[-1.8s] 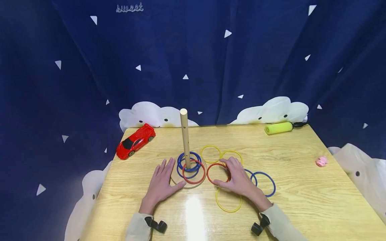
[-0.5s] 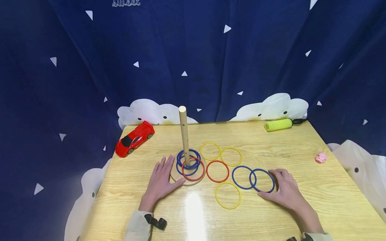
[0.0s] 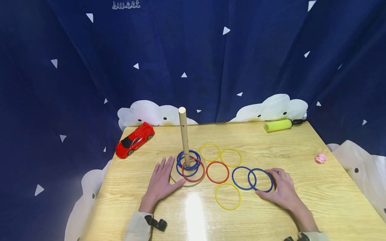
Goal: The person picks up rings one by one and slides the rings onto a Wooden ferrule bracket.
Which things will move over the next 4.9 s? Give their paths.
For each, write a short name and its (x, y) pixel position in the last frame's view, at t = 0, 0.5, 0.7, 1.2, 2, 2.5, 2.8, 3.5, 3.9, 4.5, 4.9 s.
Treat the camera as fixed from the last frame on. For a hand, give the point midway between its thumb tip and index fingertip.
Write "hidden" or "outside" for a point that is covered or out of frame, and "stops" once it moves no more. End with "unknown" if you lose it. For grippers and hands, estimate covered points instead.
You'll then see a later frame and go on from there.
blue plastic ring: (261, 180) (259, 178) (257, 176) (248, 165) (226, 126) (201, 114) (191, 118) (189, 153) (187, 163) (183, 168) (183, 168)
right hand: (262, 182) (261, 180) (258, 178) (250, 166) (229, 128) (205, 115) (194, 121) (191, 154) (189, 165) (201, 168) (230, 169)

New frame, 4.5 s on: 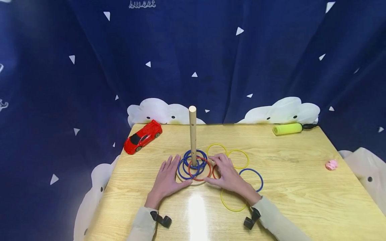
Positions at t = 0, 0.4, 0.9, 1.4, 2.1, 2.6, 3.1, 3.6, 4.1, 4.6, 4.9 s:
blue plastic ring: (251, 180) (251, 180) (251, 180) (250, 180) (250, 174) (243, 157) (234, 135) (224, 122) (213, 111) (201, 122) (202, 131)
right hand: (208, 168) (237, 171) (253, 181) (252, 180) (252, 175) (247, 158) (237, 136) (228, 123) (216, 113) (206, 122) (206, 132)

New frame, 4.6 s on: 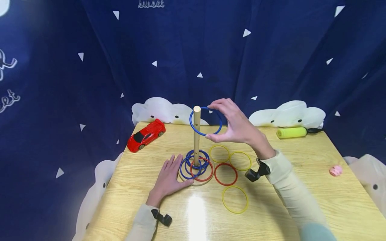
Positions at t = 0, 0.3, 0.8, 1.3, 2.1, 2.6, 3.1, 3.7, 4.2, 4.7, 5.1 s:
blue plastic ring: (206, 122) (206, 132) (204, 150) (200, 161) stops
yellow plastic ring: (240, 161) (240, 161) (240, 161) (240, 161) (240, 161) (240, 161) (242, 161) (243, 161) (243, 161) (243, 160) (243, 154)
right hand: (210, 122) (209, 132) (207, 150) (207, 157) (239, 158) (243, 161) (244, 162) (245, 161) (245, 161) (245, 160) (245, 154)

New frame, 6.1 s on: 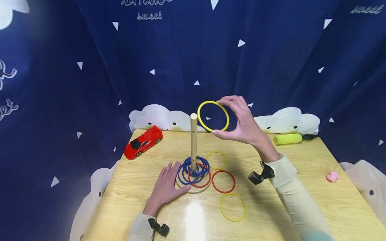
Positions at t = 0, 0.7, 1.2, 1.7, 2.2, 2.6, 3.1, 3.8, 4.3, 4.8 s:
yellow plastic ring: (213, 116) (198, 137) (200, 156) (197, 165) stops
yellow plastic ring: (217, 161) (217, 161) (217, 161) (217, 161) (217, 161) (217, 161) (218, 159) (227, 156) stops
right hand: (217, 118) (202, 138) (203, 156) (199, 165) (212, 158) (217, 159) (221, 158) (229, 157) stops

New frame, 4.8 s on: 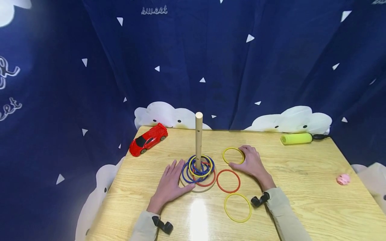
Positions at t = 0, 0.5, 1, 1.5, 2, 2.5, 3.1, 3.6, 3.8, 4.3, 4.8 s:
yellow plastic ring: (233, 157) (234, 155) (234, 136) (223, 115) (206, 130) (204, 153) (203, 164) stops
right hand: (236, 157) (236, 154) (237, 137) (227, 117) (209, 131) (207, 154) (212, 162) (230, 175) (236, 182) (239, 194) (240, 205)

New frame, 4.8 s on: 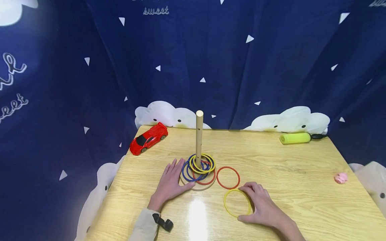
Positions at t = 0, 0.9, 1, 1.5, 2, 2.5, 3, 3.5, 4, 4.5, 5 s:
yellow plastic ring: (237, 203) (234, 187) (235, 183) (238, 146) (223, 114) (203, 129) (200, 155) (198, 164) (193, 167) stops
red plastic ring: (228, 178) (228, 178) (228, 178) (228, 178) (228, 178) (228, 178) (228, 178) (228, 178) (228, 178) (228, 161) (229, 161)
right hand: (239, 203) (237, 185) (238, 182) (242, 147) (227, 117) (208, 130) (204, 154) (203, 162) (219, 164) (230, 169) (230, 170)

